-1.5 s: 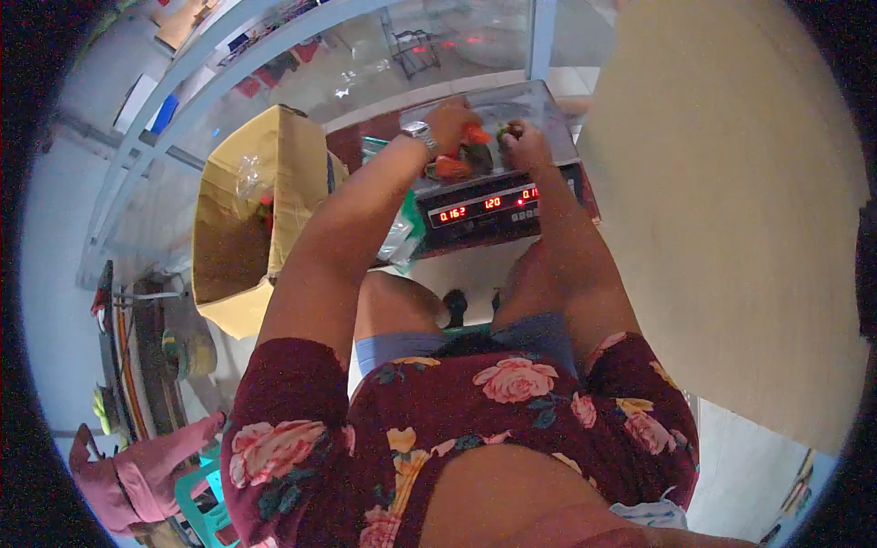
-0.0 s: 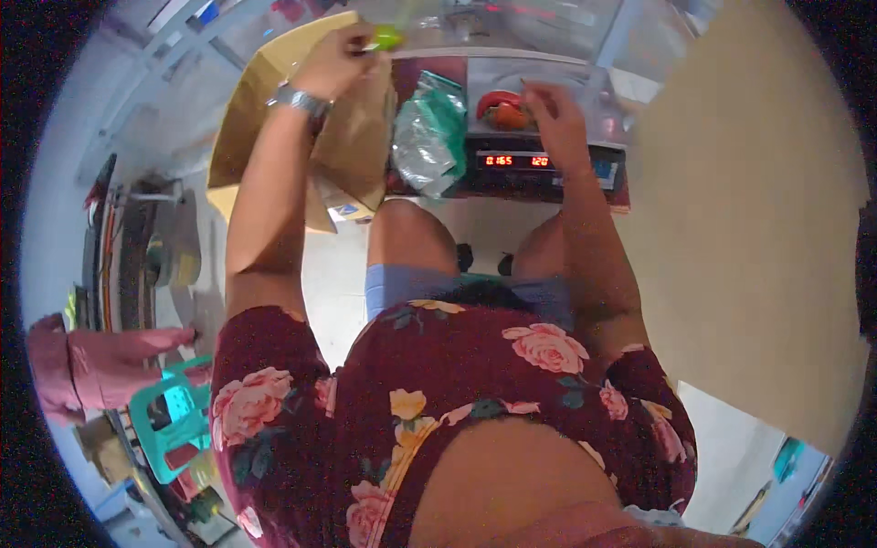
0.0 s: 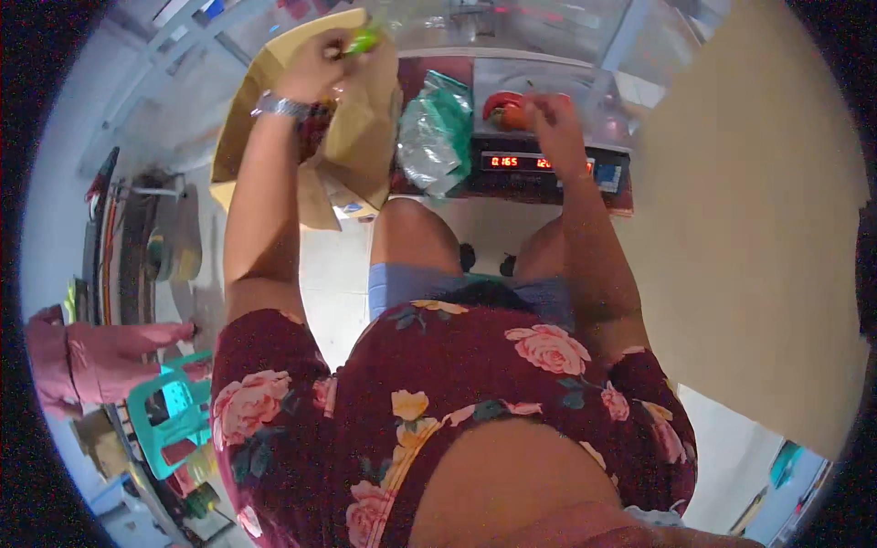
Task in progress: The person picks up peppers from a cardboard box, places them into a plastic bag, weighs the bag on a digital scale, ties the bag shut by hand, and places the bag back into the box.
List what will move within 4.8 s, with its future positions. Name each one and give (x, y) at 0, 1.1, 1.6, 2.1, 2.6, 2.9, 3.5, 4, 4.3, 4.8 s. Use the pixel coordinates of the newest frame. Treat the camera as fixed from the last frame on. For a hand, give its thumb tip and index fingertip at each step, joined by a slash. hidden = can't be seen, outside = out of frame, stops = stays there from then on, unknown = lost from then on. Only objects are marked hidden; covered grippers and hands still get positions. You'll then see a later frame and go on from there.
clear plastic bag: hidden hidden hidden (441, 156) (432, 165) (423, 176) (389, 234) (337, 221) (352, 236) (375, 233)
stack of clear plastic bags: (430, 148) (430, 148) (420, 152) (433, 137) (424, 147) (416, 153) (431, 158) (420, 156) (432, 129) (423, 144)
left hand: (370, 65)/(366, 48) (271, 142)/(271, 146) (429, 178)/(438, 183) (442, 161)/(443, 168) (431, 177)/(432, 183) (414, 190)/(414, 192) (371, 250)/(373, 244) (299, 245)/(308, 251) (316, 259)/(320, 266) (315, 249)/(325, 250)
right hand: (523, 105)/(521, 98) (435, 167)/(430, 151) (449, 176)/(454, 170) (462, 192)/(462, 190) (451, 183)/(466, 188) (459, 158)/(458, 157) (460, 182)/(461, 181) (451, 208)/(436, 196) (453, 190)/(441, 172) (441, 200)/(439, 204)

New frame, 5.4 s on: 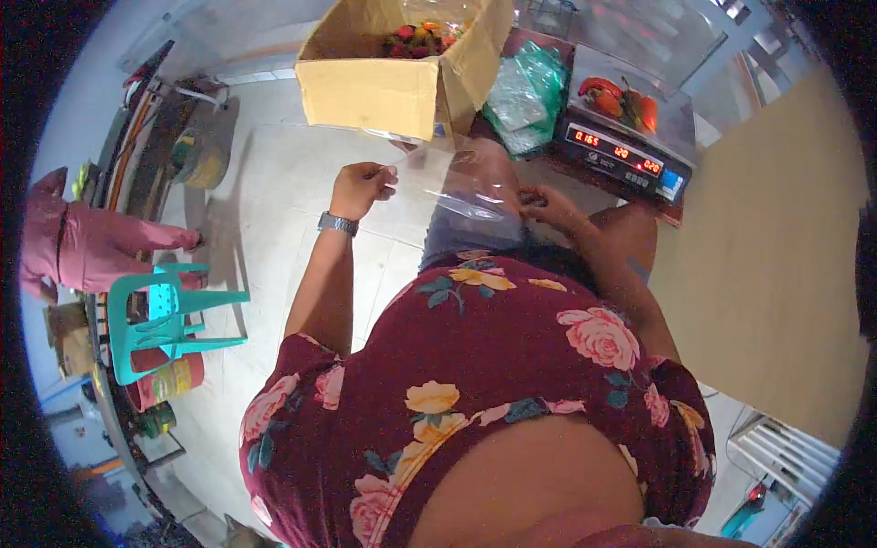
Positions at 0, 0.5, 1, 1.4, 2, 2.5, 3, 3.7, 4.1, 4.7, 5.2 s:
clear plastic bag: (455, 181) (514, 193) (569, 205) (576, 203) (565, 189) (570, 201) (570, 210) (570, 213) (570, 214) (580, 200) (563, 205)
left hand: (389, 170)/(391, 177) (500, 163)/(499, 161) (558, 173)/(558, 173) (559, 184)/(559, 173) (566, 177)/(561, 181) (567, 179)/(567, 155) (568, 175)/(570, 175) (582, 158)/(578, 165) (556, 125)/(563, 159) (574, 158)/(573, 146) (564, 167)/(557, 162)
right hand: (520, 213)/(514, 195) (531, 205)/(523, 191) (584, 195)/(592, 166) (609, 180)/(610, 173) (550, 212)/(573, 198) (583, 191)/(584, 183) (594, 193)/(591, 196) (551, 190)/(564, 187) (559, 159)/(568, 159) (597, 144)/(602, 140) (567, 163)/(570, 162)

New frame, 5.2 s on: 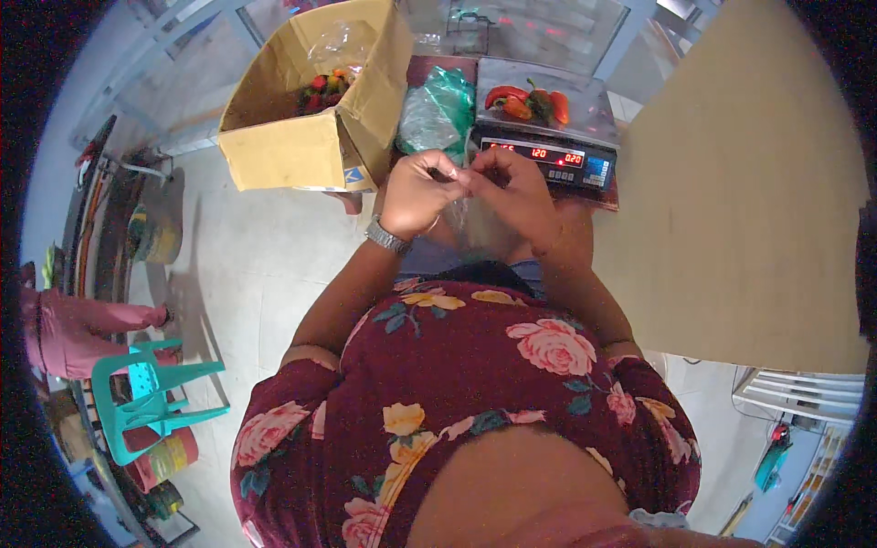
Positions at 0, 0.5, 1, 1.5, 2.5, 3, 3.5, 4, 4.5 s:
clear plastic bag: (477, 219) (481, 200) (472, 206) (479, 203) (476, 195) (468, 201) (480, 202) (457, 186) (466, 186)
left hand: (470, 182)/(462, 180) (425, 161)/(431, 161) (441, 183)/(434, 182) (442, 194)/(441, 180) (427, 178)/(425, 166) (432, 183)/(426, 164) (459, 201)/(465, 174) (413, 164)/(409, 144) (433, 176)/(423, 152)
right hand: (470, 178)/(476, 176) (512, 171)/(521, 168) (513, 162)/(512, 163) (504, 178)/(506, 170) (523, 172)/(521, 159) (502, 178)/(500, 169) (509, 178)/(511, 166) (487, 184)/(490, 169) (506, 178)/(504, 160)

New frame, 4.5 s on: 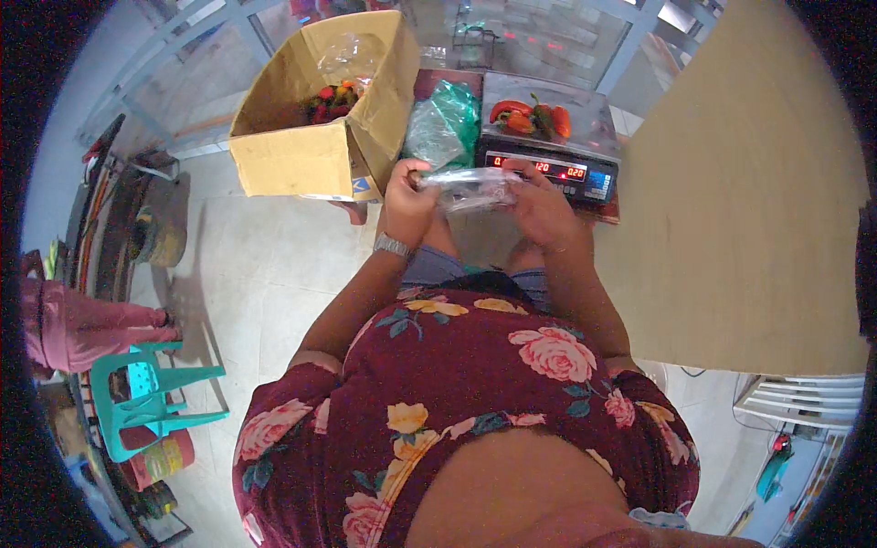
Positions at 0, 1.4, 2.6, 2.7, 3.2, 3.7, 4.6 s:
clear plastic bag: (470, 199) (464, 131) (454, 122) (460, 119) (447, 111) (439, 112) (479, 108)
dark green and orange pepper: (543, 121) (539, 119) (477, 146) (479, 142) (441, 118) (439, 122) hidden
long curved red pepper: (508, 107) (508, 107) (508, 107) (508, 107) (508, 107) (502, 98) (481, 114)
left hand: (438, 188)/(428, 165) (446, 129)/(451, 120) (451, 98)/(465, 93) (456, 95)/(466, 91) (440, 91)/(455, 83) (422, 90)/(433, 84) (499, 82)/(513, 71)
right hand: (509, 191)/(508, 174) (536, 119)/(533, 105) (495, 139)/(488, 127) (497, 134)/(489, 125) (524, 73)/(523, 73) (515, 101)/(521, 93) (495, 98)/(494, 78)

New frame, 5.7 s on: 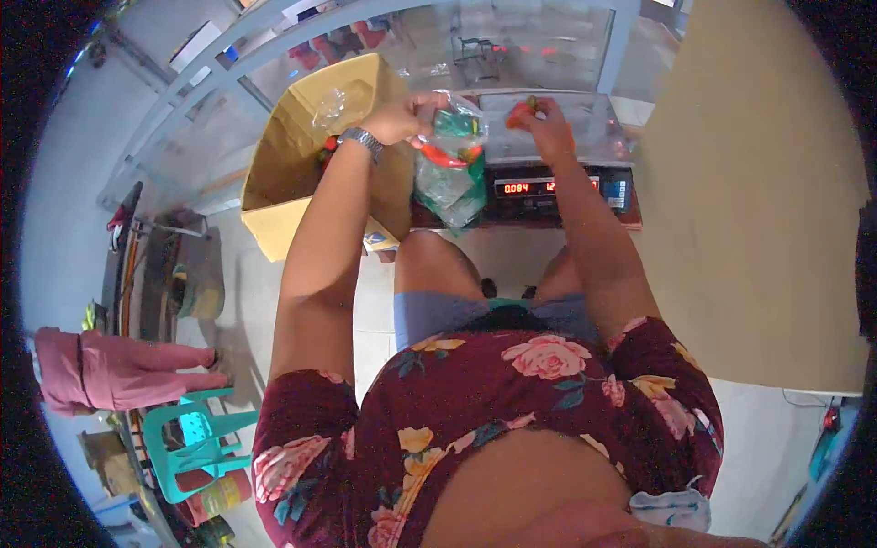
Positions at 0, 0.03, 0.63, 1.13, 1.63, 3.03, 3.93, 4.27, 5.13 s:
clear plastic bag: (451, 137) (452, 136) (455, 145) (454, 152) (454, 156) (441, 104) (463, 159) (422, 202) (459, 180)
long curved red pepper: (441, 158) (440, 155) (446, 163) (444, 174) (443, 169) hidden hidden hidden (438, 219)
short orange-red pepper: (521, 115) (518, 109) (465, 140) (457, 161) (455, 160) hidden hidden hidden hidden
tapered red pepper: (560, 131) (560, 131) (560, 131) (555, 127) (482, 135) (408, 140) (429, 200) (380, 230) hidden
left hand: (433, 132)/(449, 106) (436, 131)/(452, 104) (444, 137)/(468, 105) (435, 155)/(456, 123) (426, 146)/(455, 123) (425, 78)/(441, 68) (421, 105)/(432, 85) (433, 144)/(437, 107) (416, 213)/(442, 190)
right hand: (513, 119)/(518, 112) (515, 112)/(522, 105) (476, 148)/(477, 135) (555, 130)/(561, 115) (489, 149)/(495, 112) (507, 90)/(515, 80) (499, 189)/(481, 138) (408, 183)/(409, 167) (470, 143)/(467, 145)

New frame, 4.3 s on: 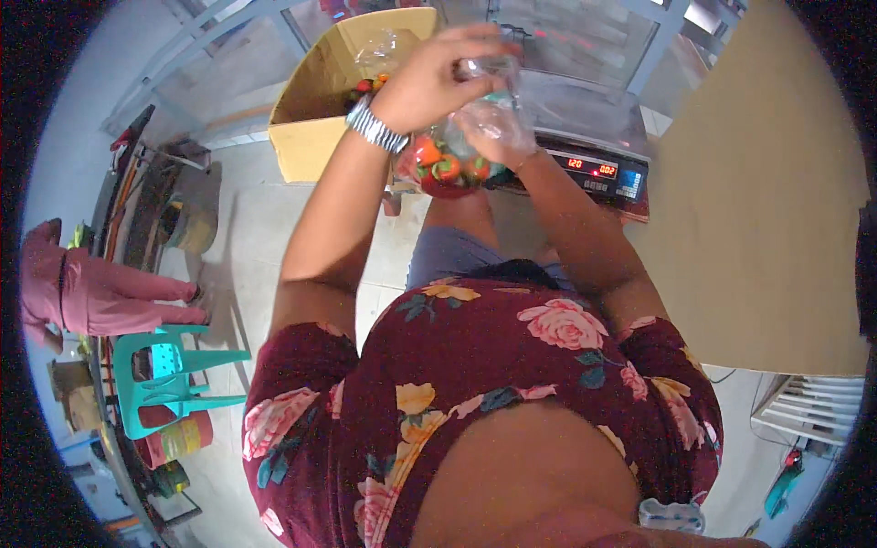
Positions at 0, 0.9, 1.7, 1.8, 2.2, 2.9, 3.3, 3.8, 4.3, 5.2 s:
clear plastic bag: (466, 137) (498, 129) (486, 116) (479, 114) (484, 129) (483, 155) (496, 130) (490, 176) (496, 182) (501, 199)
long curved red pepper: hidden (470, 163) (460, 177) (466, 182) hidden hidden hidden hidden hidden hidden
left hand: (498, 81)/(508, 51) (452, 151)/(479, 137) (440, 139)/(458, 125) (438, 139)/(457, 126) (429, 135)/(421, 116) (459, 114)/(452, 116) (464, 82)/(462, 84) (517, 168)/(520, 158) (495, 151)/(505, 164) (496, 181)/(504, 169)
right hand: (451, 122)/(452, 109) (516, 98)/(510, 101) (493, 102)/(484, 103) (485, 89)/(484, 82) (483, 101)/(465, 92) (515, 120)/(515, 118) (511, 106)/(508, 84) (476, 100)/(482, 88) (571, 51)/(574, 52) (536, 174)/(534, 160)

